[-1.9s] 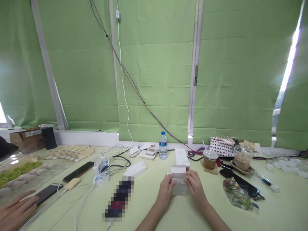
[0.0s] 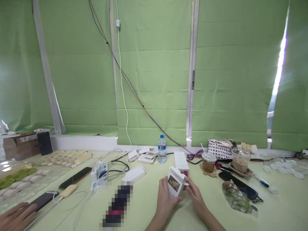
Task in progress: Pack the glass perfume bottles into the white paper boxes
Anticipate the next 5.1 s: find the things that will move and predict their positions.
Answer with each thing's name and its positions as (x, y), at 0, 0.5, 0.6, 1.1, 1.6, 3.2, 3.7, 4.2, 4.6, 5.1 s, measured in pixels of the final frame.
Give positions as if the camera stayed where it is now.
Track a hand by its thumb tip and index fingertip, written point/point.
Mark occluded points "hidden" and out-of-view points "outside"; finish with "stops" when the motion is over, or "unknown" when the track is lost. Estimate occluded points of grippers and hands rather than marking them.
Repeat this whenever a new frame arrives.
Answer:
yellowish glass perfume bottle: (232, 192) (232, 192) (232, 192) hidden hidden (193, 209) (193, 209) (194, 208) stops
small gold spray nozzle: hidden hidden hidden hidden hidden hidden hidden (230, 219) (234, 223) (229, 228)
left hand: (181, 199)/(170, 178) (174, 196)/(173, 179) (173, 197)/(174, 179) (177, 197)/(174, 182) (184, 211)/(179, 195) (191, 221)/(189, 194) (191, 216)/(191, 199) (191, 214)/(191, 198) (191, 213)/(192, 196) (191, 213)/(193, 201)
right hand: (187, 186)/(182, 179) (185, 190)/(185, 174) (185, 190)/(185, 174) (220, 177)/(221, 179) unknown

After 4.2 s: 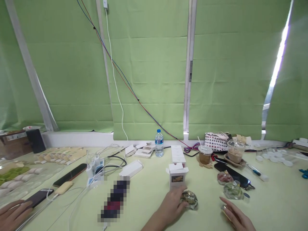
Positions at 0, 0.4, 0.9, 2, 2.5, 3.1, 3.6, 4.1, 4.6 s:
small gold spray nozzle: (224, 207) (227, 210) (222, 215) hidden (191, 191) (190, 187) (191, 191) (190, 195) (190, 194)
left hand: (186, 205)/(187, 190) (187, 203)/(187, 188) (187, 204)/(189, 193) (189, 204)/(194, 194) (187, 201)/(193, 192) (188, 200)/(193, 189) (187, 201)/(193, 189) (186, 206)/(193, 196) (189, 211)/(190, 189)
right hand: (225, 207)/(222, 202) (226, 207)/(225, 209) (231, 207)/(226, 200) (212, 206)/(211, 211) (193, 184)/(189, 182) (193, 186)/(191, 187) (191, 190)/(190, 191) (198, 190)/(198, 189) (241, 209)/(232, 202)

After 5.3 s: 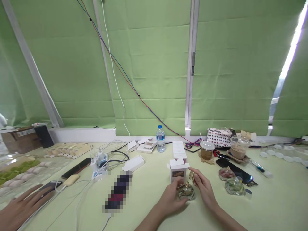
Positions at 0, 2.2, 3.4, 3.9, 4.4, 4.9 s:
yellowish glass perfume bottle: (186, 191) (183, 165) hidden (181, 173) stops
gold perfume cap: (191, 175) (190, 160) (180, 173) (181, 169) stops
right hand: (195, 174)/(189, 169) (192, 165)/(190, 155) (186, 174)/(179, 172) (192, 171)/(189, 162) (192, 168)/(193, 164) (193, 168)/(187, 169)

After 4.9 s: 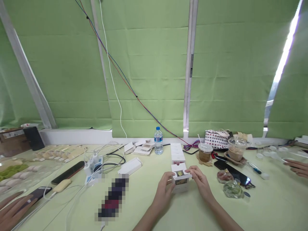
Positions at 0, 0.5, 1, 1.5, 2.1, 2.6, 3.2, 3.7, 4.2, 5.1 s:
white paper box with yellow picture: (180, 181) (181, 180) (181, 180) (182, 182) (186, 188) (184, 185) (182, 182) (182, 182) (183, 182) (187, 186)
left hand: (174, 183)/(176, 176) (174, 186)/(171, 176) (175, 185)/(173, 175) (175, 186)/(174, 172) (178, 193)/(179, 186) (175, 188)/(177, 177) (174, 185)/(175, 172) unknown
right hand: (192, 171)/(186, 172) (193, 171)/(188, 167) (193, 171)/(188, 173) (193, 171)/(189, 167) (194, 175)/(191, 183) (189, 178)/(185, 181) (190, 184)/(180, 174) unknown

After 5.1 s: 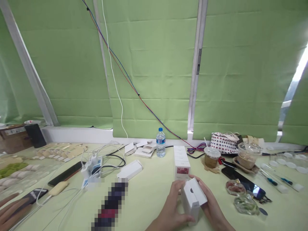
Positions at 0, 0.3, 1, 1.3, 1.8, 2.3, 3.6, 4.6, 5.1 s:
white paper box with yellow picture: (193, 199) (192, 198) (190, 196) (189, 202) (188, 203) (188, 204) (189, 190) (183, 178) (184, 181)
left hand: (195, 225)/(186, 183) (191, 215)/(189, 189) (192, 219)/(188, 190) (188, 209)/(187, 189) (181, 199)/(182, 188) (180, 200)/(184, 188) (180, 195)/(179, 182) unknown
right hand: (200, 182)/(191, 177) (204, 187)/(192, 172) (197, 199)/(186, 180) (194, 197)/(184, 185) (194, 196)/(184, 187) (191, 202)/(182, 191) (195, 196)/(189, 184) (188, 184)/(187, 168) (189, 188)/(188, 174)

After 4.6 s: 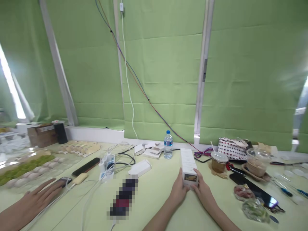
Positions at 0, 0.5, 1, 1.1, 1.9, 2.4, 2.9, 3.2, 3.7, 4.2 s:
white paper box with pink picture: (153, 152) (153, 152) (153, 152) (153, 152) (153, 152) (153, 152) (153, 152) (153, 152) (158, 152) (168, 174)
right hand: (195, 184)/(194, 169) (196, 189)/(195, 176) (195, 190)/(194, 182) (195, 190)/(194, 181) stops

